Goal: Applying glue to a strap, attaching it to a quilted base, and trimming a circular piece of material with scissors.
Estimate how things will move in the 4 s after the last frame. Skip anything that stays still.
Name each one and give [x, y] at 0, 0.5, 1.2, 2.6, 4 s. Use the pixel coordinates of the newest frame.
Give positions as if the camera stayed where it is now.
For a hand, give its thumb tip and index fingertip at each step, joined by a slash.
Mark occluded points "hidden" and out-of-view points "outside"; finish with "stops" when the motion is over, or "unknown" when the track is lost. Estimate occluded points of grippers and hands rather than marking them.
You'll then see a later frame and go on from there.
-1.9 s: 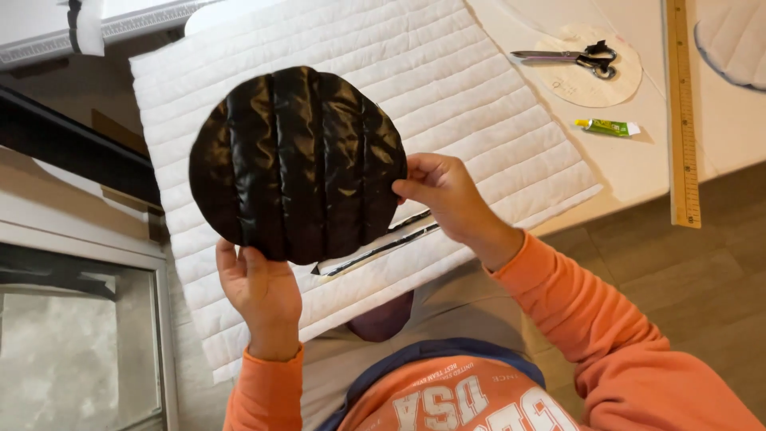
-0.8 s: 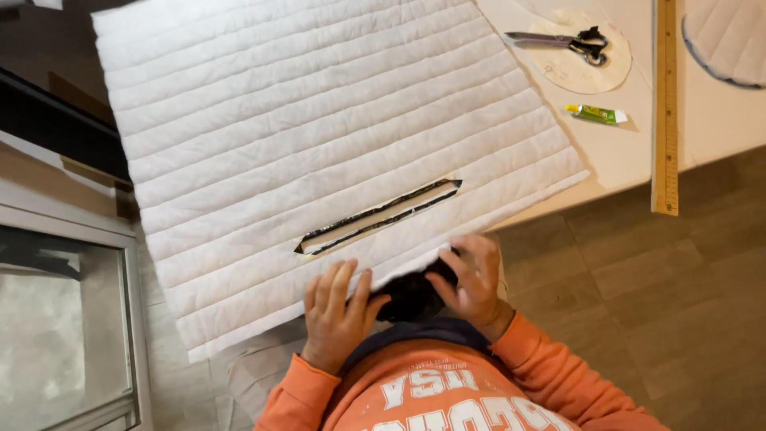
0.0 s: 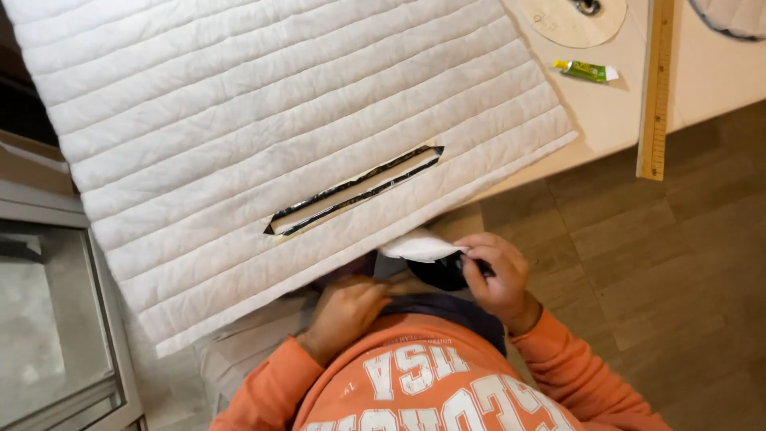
black quilted fabric circle: [438, 261] [390, 198] [259, 124] [340, 172] [336, 203]
left hand: [392, 297]/[390, 288] [310, 204]/[282, 164] [219, 195]/[158, 170] [274, 158]/[272, 162] [284, 220]/[276, 209]
right hand: [458, 254]/[463, 255] [462, 137]/[474, 135] [411, 163]/[371, 157] [391, 123]/[382, 121] [473, 165]/[461, 120]

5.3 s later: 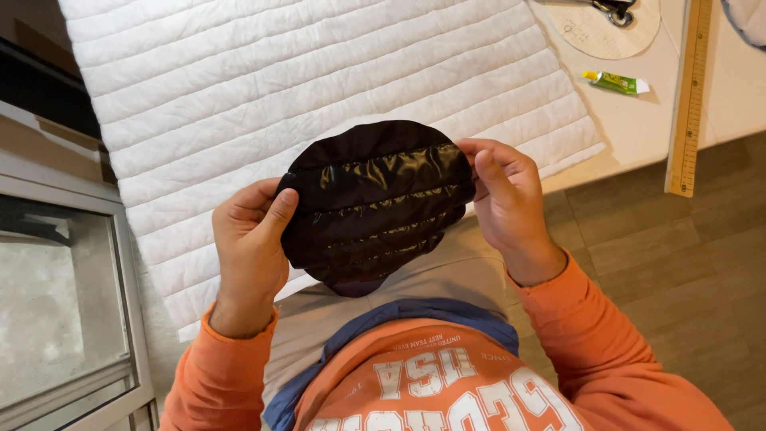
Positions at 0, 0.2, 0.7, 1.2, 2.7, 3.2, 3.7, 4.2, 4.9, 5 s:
black quilted fabric circle: [377, 200] [374, 202] [379, 192] [382, 217] [371, 224] [379, 231] [380, 227] [379, 229] [379, 222] [381, 218]
left hand: [292, 185]/[299, 181] [294, 182]/[299, 179] [293, 179]/[301, 174] [332, 173]/[344, 171] [371, 263]/[330, 189] [350, 232]/[337, 201] [341, 232]/[335, 201] [344, 236]/[333, 199] [341, 238]/[322, 187] [342, 248]/[323, 202]
right hand: [480, 150]/[459, 147] [473, 158]/[455, 150] [459, 151]/[454, 154] [400, 159]/[399, 164] [402, 223]/[424, 214] [414, 219]/[436, 217] [420, 217]/[428, 214] [419, 217]/[441, 209] [429, 204]/[452, 193] [432, 203]/[454, 192]

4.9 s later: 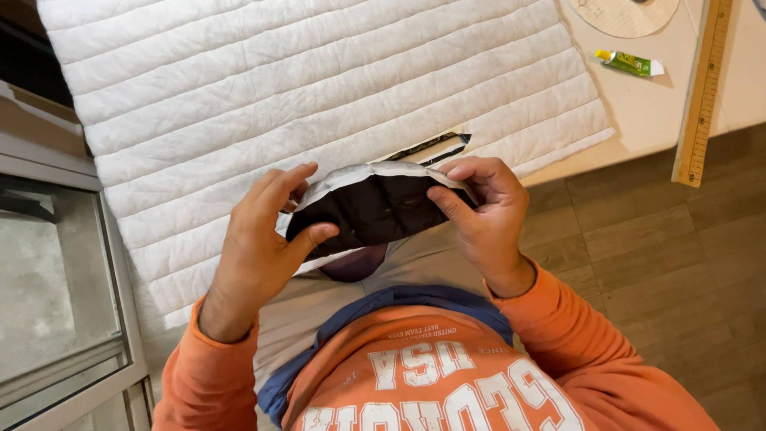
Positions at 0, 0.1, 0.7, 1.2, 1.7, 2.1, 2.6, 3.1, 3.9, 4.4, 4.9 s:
black quilted fabric circle: [377, 207] [379, 203] [371, 205] [364, 205] [357, 201] [381, 206] [388, 221] [373, 226] [345, 226] [302, 192] [295, 194]
left hand: [336, 224]/[317, 168] [338, 234]/[317, 185] [313, 225]/[289, 199] [305, 225]/[287, 208] [355, 236]/[302, 162] [401, 226]/[366, 159] [390, 204]/[334, 205] [377, 192]/[323, 205] [332, 184]/[287, 214] [296, 138]/[257, 173] [288, 136]/[244, 167]
right hand: [431, 189]/[456, 178] [434, 188]/[458, 177] [429, 181]/[460, 172] [427, 180]/[455, 174] [411, 196]/[434, 186] [419, 209]/[441, 195] [421, 205]/[443, 194] [414, 193]/[433, 178] [502, 134]/[503, 134] outside [637, 14]/outside

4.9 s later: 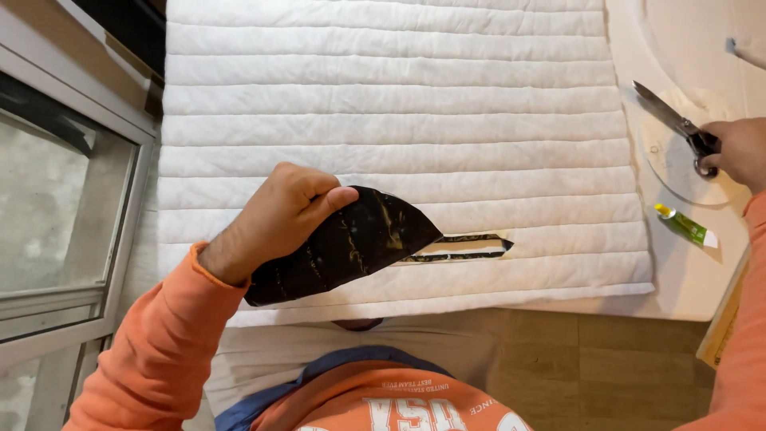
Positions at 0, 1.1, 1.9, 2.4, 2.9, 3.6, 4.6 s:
black quilted fabric circle: [341, 245] [327, 248] [349, 249] [348, 247] [343, 250] [344, 254] [374, 294]
black-handled metal scissors: [686, 128] [432, 306] [427, 289] [430, 287] [431, 291] [431, 295] [499, 244]
left hand: [354, 189]/[304, 205] [323, 181]/[258, 223] [330, 185]/[264, 228] [331, 182]/[266, 225] [331, 185]/[269, 229] [331, 193]/[270, 232] [360, 240]/[369, 263]
right hand: [699, 165]/[702, 130] [428, 374]/[436, 330] [419, 355]/[431, 309] [423, 345]/[438, 307] [427, 343]/[442, 311] [428, 341]/[441, 316] [450, 282]/[478, 256]

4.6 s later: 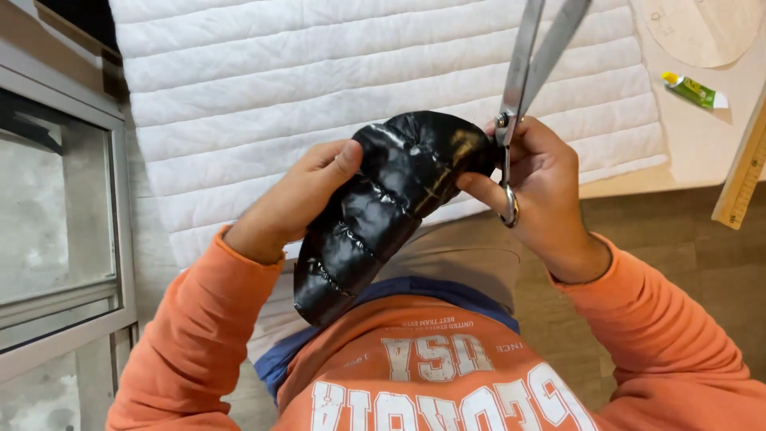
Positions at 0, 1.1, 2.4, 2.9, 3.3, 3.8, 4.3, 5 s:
black quilted fabric circle: [383, 204] [379, 200] [443, 218] [447, 211] stops
black-handled metal scissors: [506, 122] [469, 259] [507, 280] [488, 261] [483, 247] [483, 252] stops
left hand: [359, 147]/[372, 177] [380, 170]/[376, 167] [463, 188]/[484, 159] [456, 170]/[468, 146] [460, 164]/[472, 141] [465, 169]/[476, 143] [465, 177]/[482, 139] [463, 178]/[483, 140]
right hand: [459, 175]/[486, 142] [472, 297]/[473, 278] [500, 314]/[500, 295] [478, 289]/[492, 281] [469, 272]/[483, 265] stops

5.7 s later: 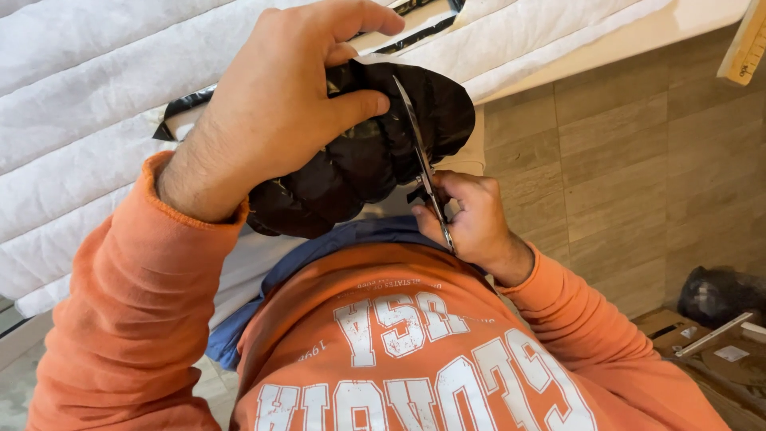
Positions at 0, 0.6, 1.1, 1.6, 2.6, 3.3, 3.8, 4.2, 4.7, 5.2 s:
black quilted fabric circle: [359, 148] [346, 151] [238, 82] [216, 101] [215, 181] [160, 204] [140, 211] [144, 202] stops
black-handled metal scissors: [427, 180] [427, 192] [458, 195] [401, 227] [381, 262] [293, 269] [266, 267] [269, 262] [273, 262] [276, 262]
left hand: [378, 102]/[397, 29] [367, 100]/[383, 24] [292, 219]/[179, 174] [151, 148]/outside [179, 260]/[182, 267] [145, 280]/[99, 235] [139, 283]/[46, 219] [123, 278]/[35, 222] stops
right hand: [417, 204]/[430, 194] [418, 222]/[426, 196] [432, 228]/[442, 212] [389, 270]/[390, 243] [402, 295]/[401, 282] [310, 313]/[306, 283] [282, 309]/[280, 281] [286, 302]/[279, 272] [291, 296]/[282, 274] [293, 296]/[282, 272]

